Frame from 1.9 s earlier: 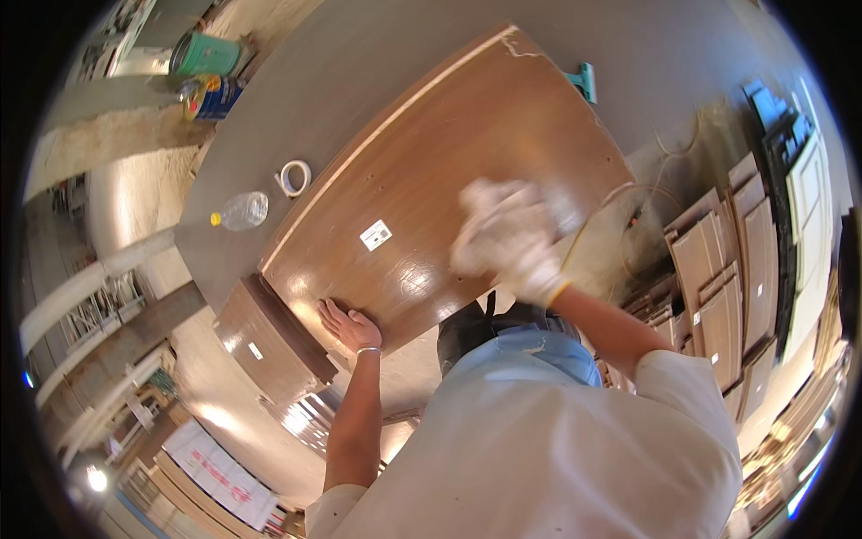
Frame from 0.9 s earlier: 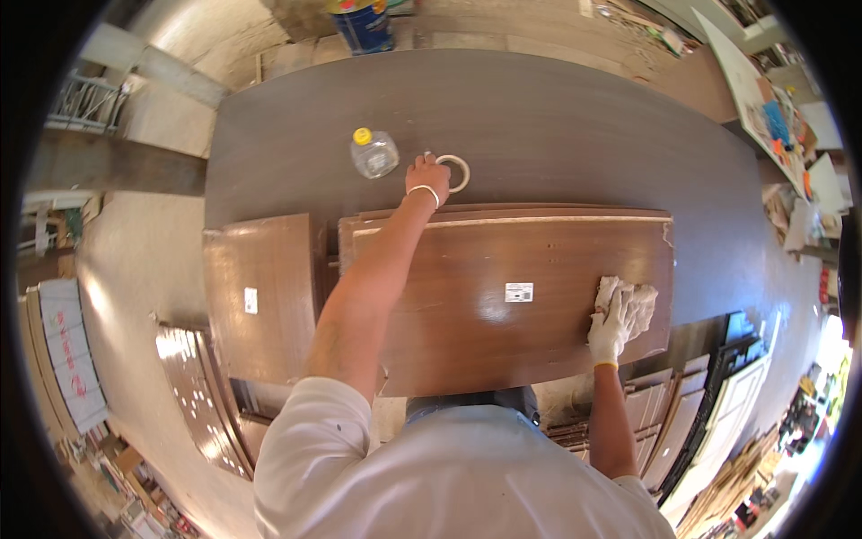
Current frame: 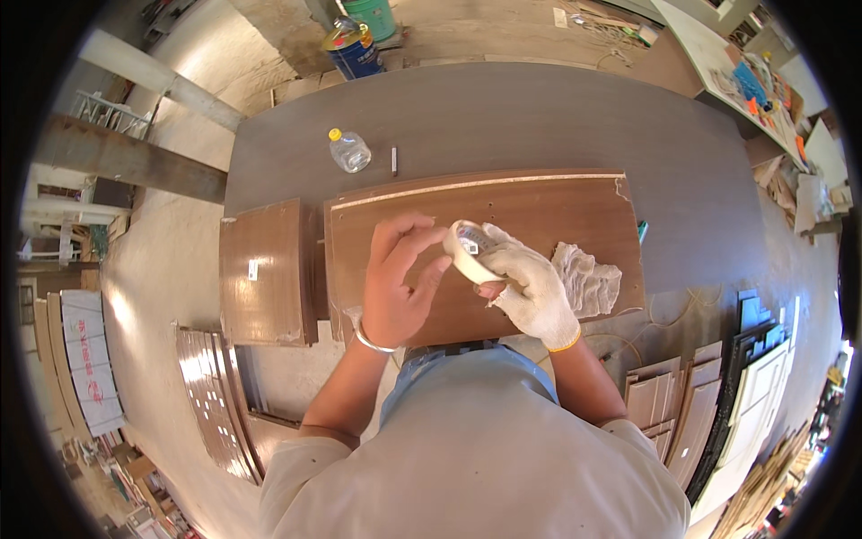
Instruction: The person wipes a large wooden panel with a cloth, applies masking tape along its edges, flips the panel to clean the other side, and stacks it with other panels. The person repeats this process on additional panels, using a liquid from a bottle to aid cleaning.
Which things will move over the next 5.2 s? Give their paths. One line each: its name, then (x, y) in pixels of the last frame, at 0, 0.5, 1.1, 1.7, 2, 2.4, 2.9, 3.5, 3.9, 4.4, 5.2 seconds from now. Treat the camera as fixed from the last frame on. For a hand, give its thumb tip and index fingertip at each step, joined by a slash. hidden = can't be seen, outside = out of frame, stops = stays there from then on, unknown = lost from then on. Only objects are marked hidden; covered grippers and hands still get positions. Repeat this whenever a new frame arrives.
roll of masking tape: (474, 253) (526, 338) (540, 358) (540, 328) (541, 327) (536, 330) (510, 333) (459, 325) (425, 287) (398, 262) (434, 248)
narrow strip of masking tape: hidden hidden hidden hidden hidden hidden hidden (446, 346) (400, 287) (374, 252) (326, 187)
left hand: (453, 264)/(450, 233) (496, 324)/(494, 289) (534, 378)/(528, 354) (504, 351)/(496, 338) (502, 343)/(496, 336) (496, 347)/(491, 338) (476, 344)/(476, 341) (435, 321)/(434, 322) (418, 290)/(412, 276) (400, 274)/(392, 260) (339, 209)/(336, 207)
right hand: (479, 289)/(476, 266) (528, 366)/(511, 323) (527, 380)/(520, 356) (525, 344)/(512, 324) (522, 338)/(511, 319) (522, 342)/(511, 326) (511, 350)/(491, 333) (465, 331)/(451, 308) (437, 297)/(422, 280) (413, 279)/(403, 265) (446, 259)/(443, 259)

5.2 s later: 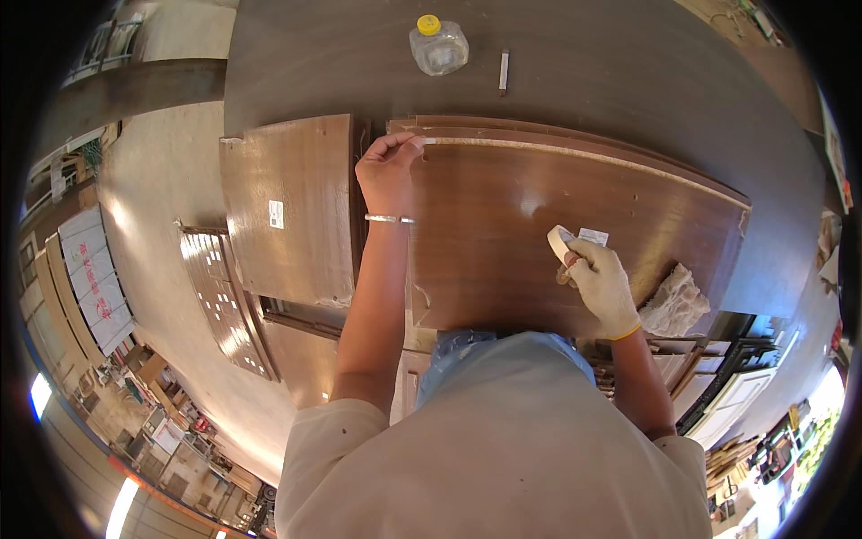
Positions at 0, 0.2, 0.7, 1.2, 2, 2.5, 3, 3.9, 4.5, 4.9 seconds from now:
roll of masking tape: (566, 248) (556, 248) (558, 251) (560, 254) (566, 262) (584, 299) (612, 332) (624, 373) (613, 393) (610, 380)
left hand: (420, 142)/(413, 135) (417, 133)/(412, 128) (421, 128)/(417, 127) (422, 130)/(418, 128) (420, 116)/(407, 123) (443, 129)/(393, 116) (597, 350)/(610, 335) (594, 387)/(606, 391) (598, 404)/(603, 406) (577, 387)/(584, 393)
right hand: (572, 260)/(561, 248) (563, 257)/(552, 243) (565, 260)/(555, 243) (565, 261)/(555, 244) (573, 269)/(561, 258) (587, 316)/(578, 298) (602, 355)/(601, 326) (601, 385)/(618, 370) (599, 402)/(609, 378) (594, 393)/(600, 385)

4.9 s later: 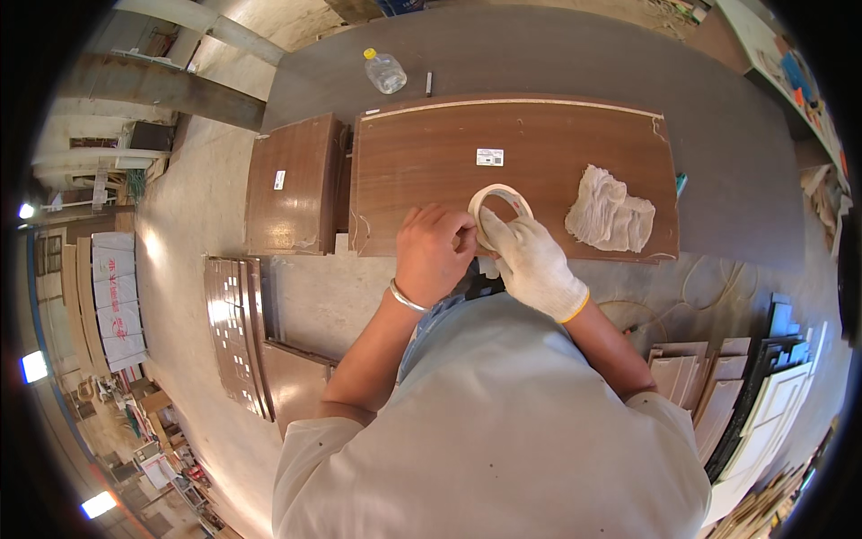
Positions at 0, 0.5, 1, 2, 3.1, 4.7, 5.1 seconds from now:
roll of masking tape: (500, 217) (496, 225) (484, 231) (485, 172) (497, 191) (507, 202) (507, 203)
ragged scrap of masking tape: hidden hidden hidden (456, 144) (413, 115) (427, 127) (428, 128)
left hand: (466, 228)/(468, 224) (476, 238)/(469, 225) (470, 234)/(470, 229) (465, 178)/(462, 175) (424, 143)/(421, 141) (422, 138)/(405, 145) (425, 132)/(407, 145)
right hand: (501, 254)/(484, 214) (503, 243)/(491, 224) (492, 251)/(474, 231) (483, 184)/(486, 182) (510, 178)/(499, 192) (516, 190)/(504, 200) (518, 193)/(505, 201)

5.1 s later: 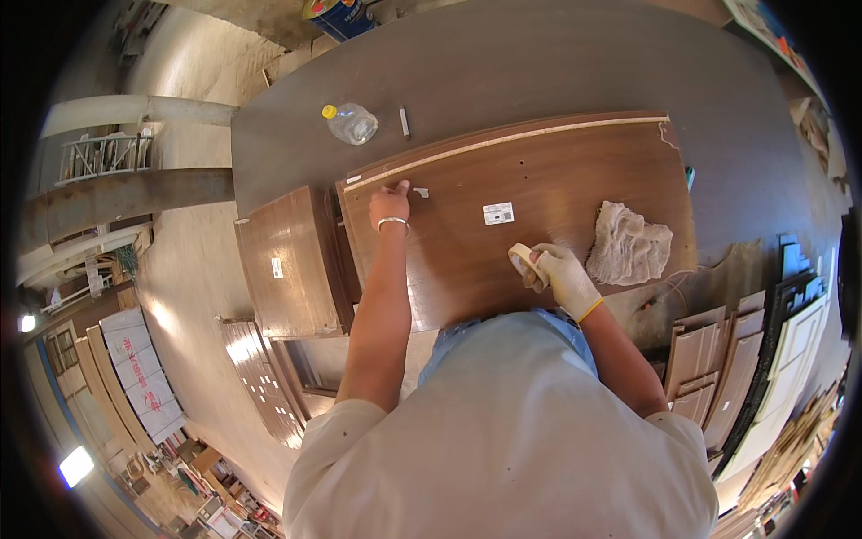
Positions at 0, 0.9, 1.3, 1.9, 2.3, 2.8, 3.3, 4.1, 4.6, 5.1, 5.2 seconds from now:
roll of masking tape: (527, 265) (540, 249) (544, 249) (535, 255) (531, 257) (524, 262) (526, 258) (517, 278) (508, 282) (540, 265) (545, 264)
squarish scrap of masking tape: hidden hidden hidden hidden hidden hidden hidden hidden hidden (476, 234) (465, 209)
left hand: (415, 181)/(399, 198) (509, 239)/(506, 224) (526, 271)/(526, 262) (519, 282)/(520, 269) (517, 283)/(518, 276) (505, 278)/(507, 270) (502, 276)/(499, 279) (501, 290)/(503, 284) (503, 295)/(503, 294) (473, 235)/(471, 236) (464, 207)/(462, 210)
right hand: (536, 254)/(524, 262) (545, 280)/(534, 254) (544, 285)/(535, 258) (533, 288)/(527, 262) (530, 289)/(524, 261) (529, 294)/(519, 274) (528, 295)/(519, 276) (522, 297)/(514, 288) (517, 290)/(510, 284) (552, 255)/(537, 258) (559, 255)/(543, 256)

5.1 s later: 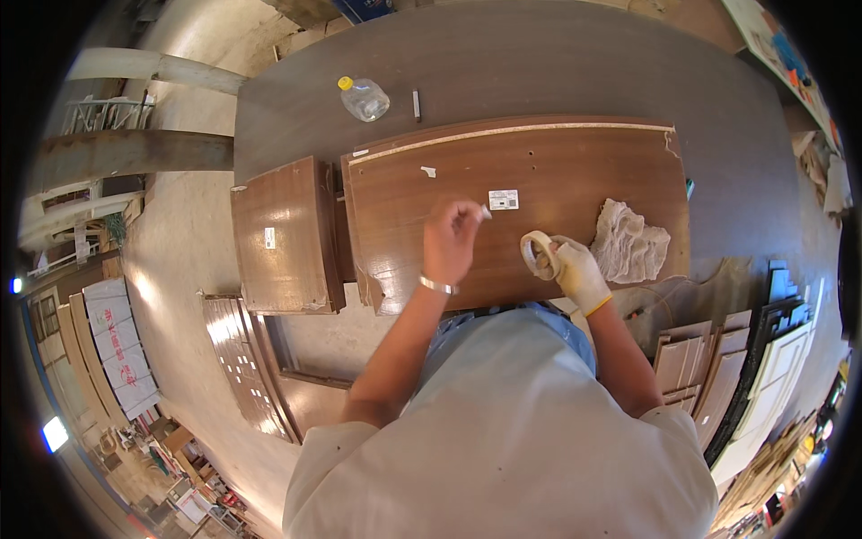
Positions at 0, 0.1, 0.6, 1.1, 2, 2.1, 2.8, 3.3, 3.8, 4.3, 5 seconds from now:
off-white cleaning cloth: (630, 244) (630, 244) (630, 244) (630, 244) (630, 244) (630, 244) (630, 244) (630, 244) (677, 251) (579, 120) (424, 291)
roll of masking tape: (540, 255) (546, 254) (542, 264) (552, 262) (568, 279) (569, 280) (590, 321) (593, 343) (597, 371) (604, 360) (572, 339)
squarish scrap of masking tape: (485, 212) (473, 189) (468, 169) (467, 168) (461, 164) (461, 164) (452, 159) (468, 167) stops
left hand: (478, 217)/(476, 217) (470, 191)/(468, 193) (463, 168)/(464, 171) (458, 166)/(441, 166) (458, 159)/(438, 171) (456, 154)/(439, 168) (444, 153)/(420, 154) (570, 188)/(571, 160) (666, 271)/(677, 251) (576, 141)/(576, 116) (406, 314)/(420, 294)
right hand: (554, 245)/(537, 248) (560, 246)/(544, 246) (554, 254)/(540, 254) (564, 253)/(549, 252) (578, 272)/(565, 267) (580, 274)/(567, 269) (602, 322)/(591, 314) (605, 344)/(596, 334) (608, 374)/(599, 366) (615, 363)/(605, 353) (582, 333)/(572, 327)

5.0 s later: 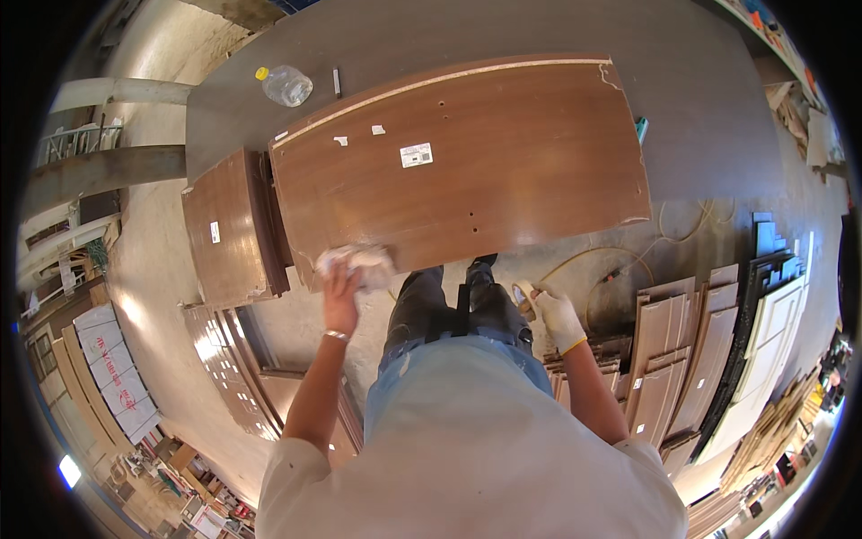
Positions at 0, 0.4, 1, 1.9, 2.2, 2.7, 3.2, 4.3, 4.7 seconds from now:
off-white cleaning cloth: (356, 264) (212, 257) (226, 249) stops
roll of masking tape: (525, 302) (492, 292) (658, 251) (659, 222) (649, 265) (721, 223) (678, 84) (674, 166) (571, 211)
large brown wooden panel: (455, 164) (455, 164) (460, 168) (462, 174) (471, 207) (455, 214) (425, 73) (449, 168) (449, 168)
narrow strip of masking tape: (280, 136) (280, 136) (280, 136) (285, 173) (290, 190) hidden hidden hidden hidden
ragged scrap of masking tape: (341, 140) (341, 140) (341, 140) (350, 174) (354, 200) (325, 212) hidden hidden hidden
squarish scrap of masking tape: (377, 129) (377, 129) (377, 129) (386, 161) (392, 188) (365, 198) hidden hidden hidden
left hand: (347, 291)/(358, 268) (224, 283)/(209, 268) (312, 254)/(296, 247) (327, 287)/(323, 289) (327, 305)/(331, 307) (233, 333)/(243, 311) (231, 186)/(245, 170) (285, 246)/(280, 246) (284, 269)/(276, 271)
right hand: (535, 294)/(525, 289) (504, 286)/(490, 284) (666, 238)/(667, 231) (651, 196)/(649, 207) (653, 236)/(648, 239) (747, 208)/(727, 181) (664, 55)/(662, 50) (663, 148)/(663, 142) (565, 229)/(560, 189)

